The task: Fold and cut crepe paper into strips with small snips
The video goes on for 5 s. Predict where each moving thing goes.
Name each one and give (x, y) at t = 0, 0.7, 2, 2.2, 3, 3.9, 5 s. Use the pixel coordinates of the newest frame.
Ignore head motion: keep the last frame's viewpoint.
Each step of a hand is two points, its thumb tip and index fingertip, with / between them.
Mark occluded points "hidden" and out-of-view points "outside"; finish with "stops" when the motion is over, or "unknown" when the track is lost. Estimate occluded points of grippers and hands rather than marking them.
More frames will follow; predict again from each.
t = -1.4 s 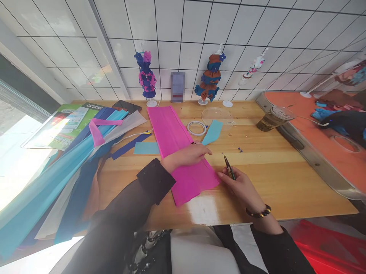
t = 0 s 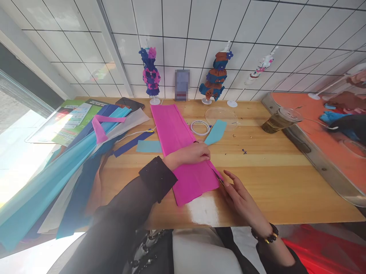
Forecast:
small black snips: (221, 180) (219, 178) (214, 169) (213, 169) (213, 169) (212, 166) (210, 164)
left hand: (209, 157)/(208, 163) (209, 157)/(208, 163) (209, 155)/(208, 162) (208, 153)/(211, 157) (206, 151)/(213, 153) (207, 151)/(214, 152) (203, 148)/(211, 150)
right hand: (225, 182)/(223, 172) (223, 180)/(221, 170) (217, 173)/(215, 166) (217, 173)/(215, 167) (218, 173)/(216, 167) (216, 170)/(214, 164) (213, 166)/(213, 162)

